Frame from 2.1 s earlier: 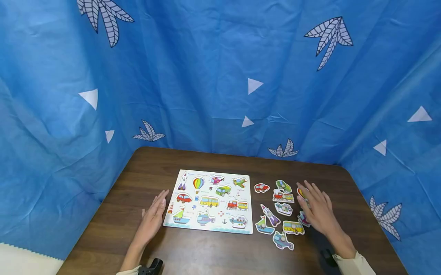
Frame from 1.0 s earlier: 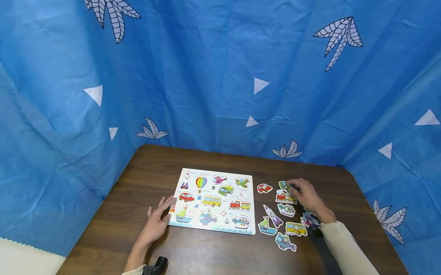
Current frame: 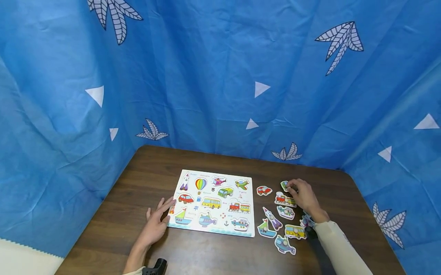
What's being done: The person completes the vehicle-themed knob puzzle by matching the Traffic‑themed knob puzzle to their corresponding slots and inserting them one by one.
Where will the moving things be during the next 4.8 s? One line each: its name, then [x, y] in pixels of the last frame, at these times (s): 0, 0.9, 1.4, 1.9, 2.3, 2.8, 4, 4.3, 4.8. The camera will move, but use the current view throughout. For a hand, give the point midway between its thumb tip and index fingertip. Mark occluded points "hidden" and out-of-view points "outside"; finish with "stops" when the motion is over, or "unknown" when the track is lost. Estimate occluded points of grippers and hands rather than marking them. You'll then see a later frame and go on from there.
green truck puzzle piece: [287, 186] [269, 182] [253, 184] [239, 189] [231, 189] [224, 193] stops
right hand: [289, 189] [270, 185] [254, 187] [240, 192] [230, 191] [224, 195] [227, 193] [238, 193] [263, 194]

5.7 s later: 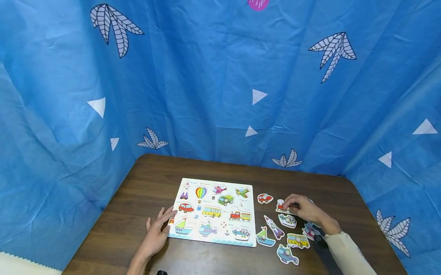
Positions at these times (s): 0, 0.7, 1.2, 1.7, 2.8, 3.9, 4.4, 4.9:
red train puzzle piece: [285, 208] [285, 208] [284, 206] [279, 205] [247, 215] [239, 216] stops
right hand: [288, 212] [286, 213] [286, 211] [280, 209] [248, 219] [237, 221] [248, 219] [267, 224]

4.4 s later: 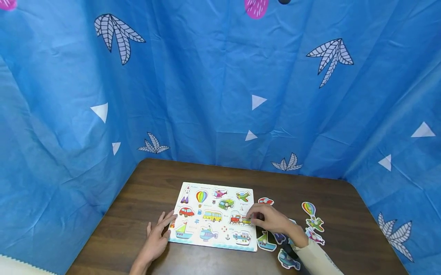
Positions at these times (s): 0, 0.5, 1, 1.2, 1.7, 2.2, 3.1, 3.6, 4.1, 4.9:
purple rocket puzzle piece: [278, 236] [278, 236] [276, 233] [275, 232] [274, 233] [270, 226] [239, 204] [218, 198] [193, 196] [184, 196]
right hand: [249, 223] [268, 228] [271, 233] [271, 235] [271, 236] [267, 229] [236, 206] [214, 200] [191, 196] [183, 197]

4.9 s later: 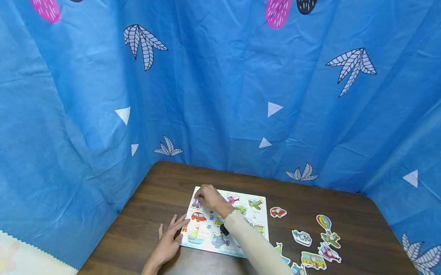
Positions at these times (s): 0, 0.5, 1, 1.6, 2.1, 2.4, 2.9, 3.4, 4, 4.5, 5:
right hand: [195, 200] [196, 199] [196, 200] [196, 200] [197, 201] [202, 201] [229, 202] [254, 207] [276, 214] stops

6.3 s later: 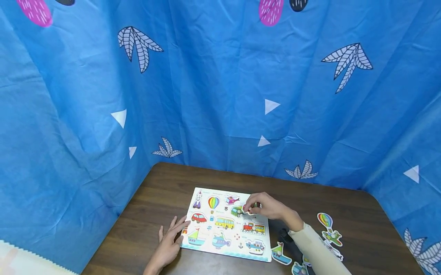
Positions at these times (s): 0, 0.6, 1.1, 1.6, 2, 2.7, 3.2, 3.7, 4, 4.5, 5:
red car puzzle piece: [250, 210] [229, 215] [212, 216] [199, 218] stops
right hand: [247, 214] [225, 218] [207, 219] [196, 221] [194, 220] [193, 220] [210, 212] [229, 210] [241, 208] [267, 208] [287, 213]

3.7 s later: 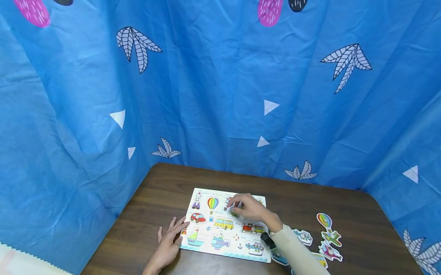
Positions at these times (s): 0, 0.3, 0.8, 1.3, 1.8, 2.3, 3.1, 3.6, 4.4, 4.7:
rainbow hot-air balloon puzzle piece: [325, 222] [325, 222] [325, 222] [325, 222] [325, 222] [325, 222] [323, 220] [322, 220] [307, 213] [297, 209]
right hand: [229, 211] [241, 209] [266, 209] [286, 214] [310, 217] [325, 224] [323, 224] [321, 222] [307, 215] [297, 211]

